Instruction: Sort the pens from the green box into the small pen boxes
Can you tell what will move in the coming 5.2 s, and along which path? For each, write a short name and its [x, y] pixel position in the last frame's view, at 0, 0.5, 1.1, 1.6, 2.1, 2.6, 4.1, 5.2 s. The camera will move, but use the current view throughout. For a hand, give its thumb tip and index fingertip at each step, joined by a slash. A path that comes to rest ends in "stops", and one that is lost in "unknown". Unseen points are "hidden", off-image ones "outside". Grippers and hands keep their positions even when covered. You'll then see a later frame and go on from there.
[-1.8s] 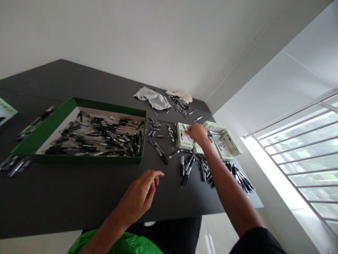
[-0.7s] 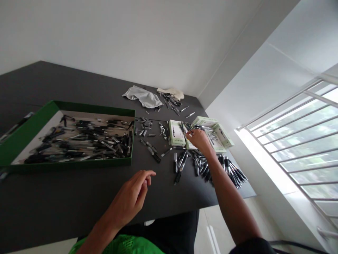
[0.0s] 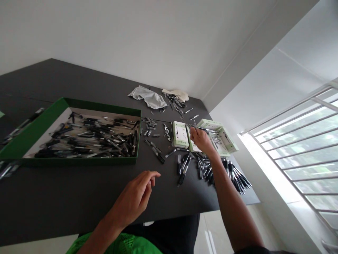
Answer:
pair of black pens: hidden hidden hidden hidden hidden hidden [148, 170] [140, 169]
pair of thin ink refills: [194, 125] [205, 133] [223, 147] [224, 148] hidden hidden [166, 149] [172, 147]
left hand: [151, 182]/[160, 177] [150, 183]/[161, 178] [152, 185]/[162, 180] [153, 186]/[164, 182] [153, 187]/[164, 183] [154, 186]/[164, 183] [150, 173]/[151, 181] [139, 172]/[141, 178]

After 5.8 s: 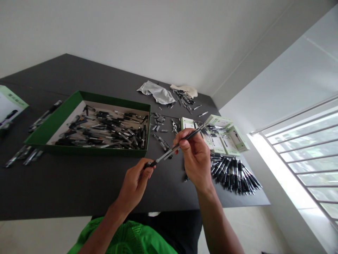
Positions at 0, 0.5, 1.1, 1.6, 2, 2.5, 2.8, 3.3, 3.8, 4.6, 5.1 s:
pair of thin ink refills: [181, 143] [167, 147] [176, 153] [176, 153] [170, 151] [161, 147] hidden hidden hidden hidden hidden
right hand: [182, 137]/[180, 137] [174, 146]/[164, 150] [178, 149]/[167, 160] [174, 150]/[165, 161] [167, 150]/[162, 150] [212, 135]/[194, 129] [185, 135]/[179, 134] [167, 132]/[166, 131] [177, 138]/[174, 135] [178, 134]/[178, 135] [177, 136]/[177, 136]

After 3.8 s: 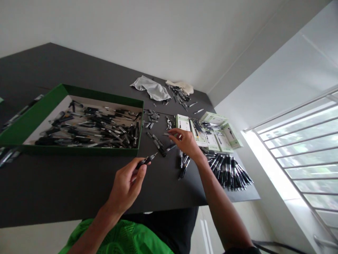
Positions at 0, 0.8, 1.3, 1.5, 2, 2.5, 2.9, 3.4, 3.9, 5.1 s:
right hand: [170, 136]/[168, 133] [172, 132]/[173, 133] [171, 133]/[171, 134] [173, 133]/[171, 134] [167, 145]/[165, 144] [158, 157]/[156, 155] [161, 155]/[161, 158] [157, 159]/[163, 165] [161, 148]/[165, 156] [155, 160]/[155, 158]

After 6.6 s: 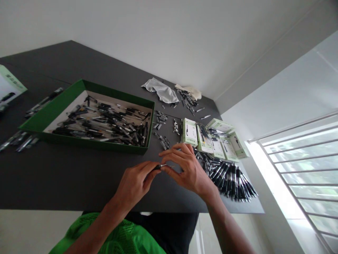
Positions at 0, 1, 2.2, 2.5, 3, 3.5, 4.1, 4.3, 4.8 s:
pair of black pens: [156, 167] [150, 160] [150, 161] [152, 160] [152, 157] [153, 159] [93, 148] [75, 133] [34, 97]
left hand: [158, 170]/[161, 168] [151, 163]/[154, 164] [149, 165]/[154, 165] [150, 165]/[154, 166] [150, 163]/[153, 162] [151, 164]/[155, 163] [111, 169]/[118, 157] unknown
right hand: [161, 168]/[160, 164] [166, 133]/[162, 127] [168, 136]/[167, 135] [162, 139]/[161, 138] [168, 131]/[165, 127] [158, 154]/[156, 152] [179, 165]/[174, 134] [183, 161]/[176, 146] [187, 158]/[181, 156]

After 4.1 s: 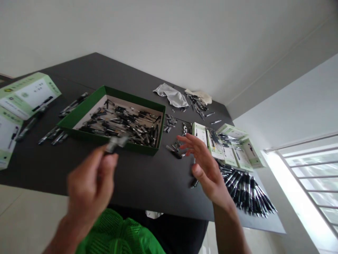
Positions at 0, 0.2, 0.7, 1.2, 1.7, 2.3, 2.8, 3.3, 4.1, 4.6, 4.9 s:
pair of black pens: [112, 145] [100, 130] [73, 100] stops
pair of black pen barrels: hidden hidden hidden hidden hidden hidden [235, 148] [139, 169] [163, 175] [165, 178] [166, 179]
right hand: [191, 165]/[186, 136] [195, 162]/[187, 148] [198, 161]/[192, 158] [193, 139]/[190, 136] [189, 131]/[188, 130] [232, 149]/[229, 146] [228, 148]/[224, 150] [172, 164]/[169, 152] [194, 134]/[191, 134] [236, 151]/[231, 149] [220, 143]/[217, 143]

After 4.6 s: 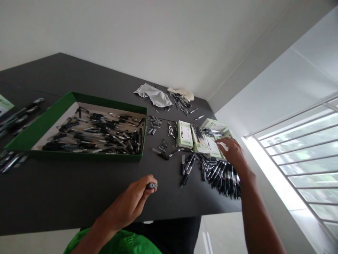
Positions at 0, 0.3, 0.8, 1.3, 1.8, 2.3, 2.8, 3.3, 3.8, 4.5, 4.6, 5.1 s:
pair of black pen barrels: [151, 186] [151, 186] [151, 187] [151, 188] [152, 188] [152, 189] [143, 176] stops
pair of thin ink refills: hidden hidden hidden hidden hidden hidden [174, 151] [167, 158] [159, 164] [163, 161] stops
small light green pen box: [185, 135] [185, 135] [185, 135] [183, 135] [180, 135] [177, 134] stops
left hand: [153, 187]/[153, 193] [153, 187]/[153, 194] [153, 188]/[153, 194] [154, 188]/[154, 194] [154, 189]/[154, 194] [154, 189]/[155, 194] [146, 178]/[148, 187] [146, 177]/[149, 184] [148, 178]/[149, 185] [146, 177]/[148, 185] [146, 177]/[148, 186] [145, 176]/[151, 175]
right hand: [218, 144]/[214, 143] [203, 139]/[201, 139] [199, 140]/[198, 140] [191, 139]/[192, 141] [187, 137]/[191, 139] [193, 137]/[193, 136] [173, 154]/[173, 154] [162, 162]/[160, 162] [156, 168]/[154, 168] [155, 164]/[153, 166] [155, 164]/[153, 167] [162, 172]/[166, 138]

